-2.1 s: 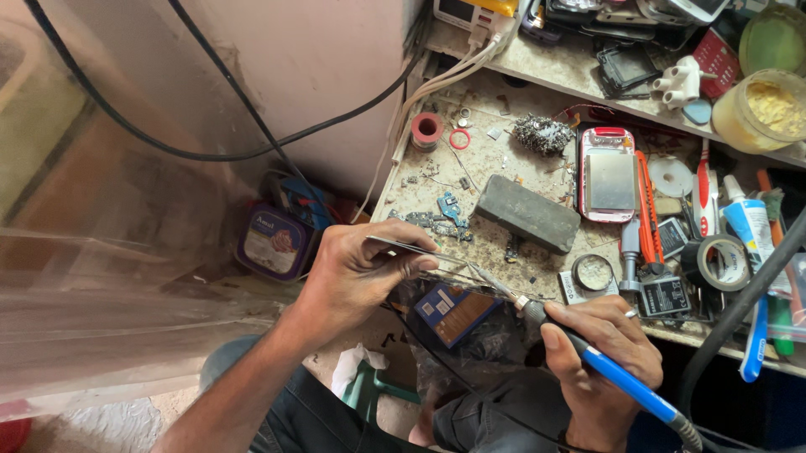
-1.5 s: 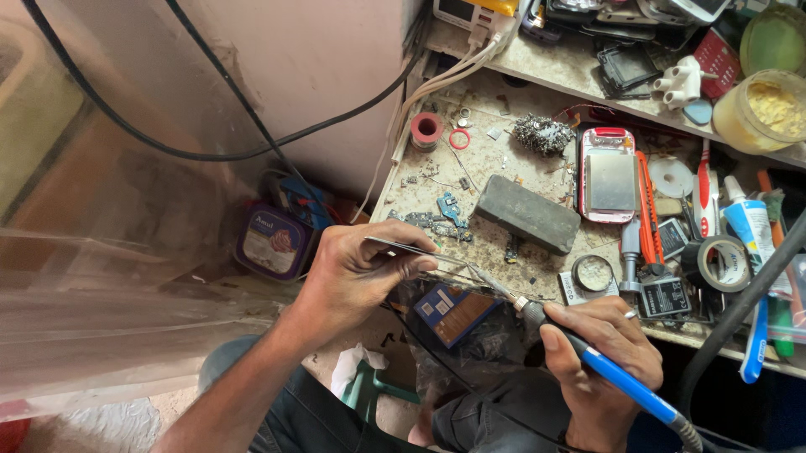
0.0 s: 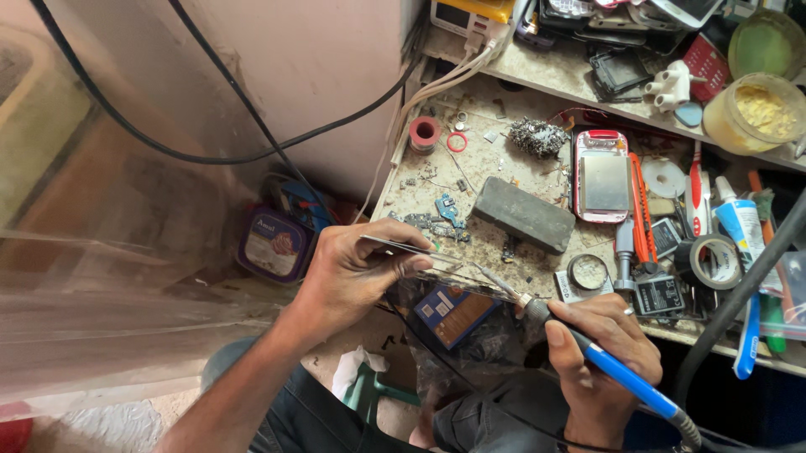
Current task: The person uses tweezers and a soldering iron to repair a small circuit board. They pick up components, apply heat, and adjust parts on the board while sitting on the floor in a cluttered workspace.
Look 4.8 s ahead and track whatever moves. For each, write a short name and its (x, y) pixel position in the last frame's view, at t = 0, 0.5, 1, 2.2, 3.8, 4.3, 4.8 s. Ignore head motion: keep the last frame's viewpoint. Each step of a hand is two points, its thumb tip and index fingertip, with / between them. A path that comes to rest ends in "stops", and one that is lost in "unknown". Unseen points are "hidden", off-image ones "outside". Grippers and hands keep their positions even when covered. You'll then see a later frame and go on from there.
blue-handled soldering iron: (591, 354) (591, 351) (594, 353) (268, 438) hidden hidden hidden
left hand: (425, 263)/(426, 250) (420, 262)/(426, 245) (425, 262)/(427, 249) (365, 443)/(368, 419) unknown
right hand: (549, 318)/(560, 301) (548, 315)/(561, 299) (550, 318)/(562, 301) (309, 364)/(280, 329) unknown

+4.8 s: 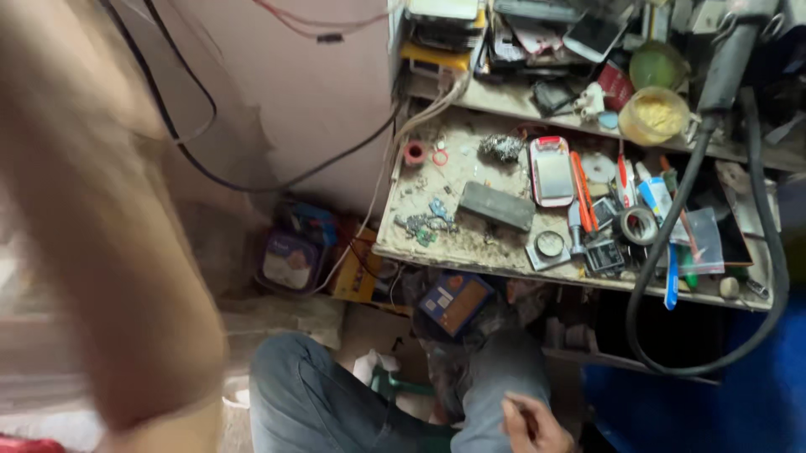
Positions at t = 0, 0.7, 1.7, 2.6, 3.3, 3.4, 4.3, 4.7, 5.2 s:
metal tweezers: hidden (521, 346) (490, 299) (495, 296) (487, 285) (487, 285) (460, 294) (463, 296) (505, 285)
right hand: (508, 397)/(511, 390) (477, 335)/(477, 320) (469, 281)/(477, 272) (473, 277)/(481, 268) (463, 269)/(471, 258) (463, 268)/(471, 258) (469, 298)/(449, 265) (474, 299)/(452, 271) (481, 273)/(476, 253)

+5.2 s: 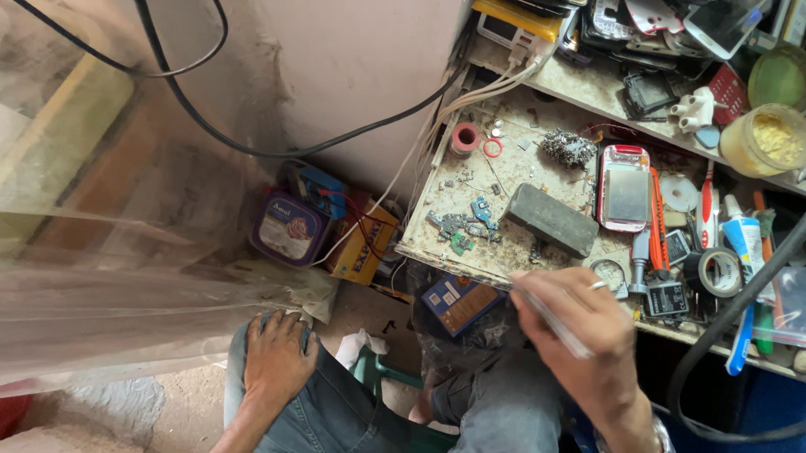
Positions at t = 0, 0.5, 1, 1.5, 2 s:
metal tweezers: (549, 317) (571, 266) stops
right hand: (521, 296)/(521, 274) (535, 269)/(543, 253) (530, 269)/(531, 250) stops

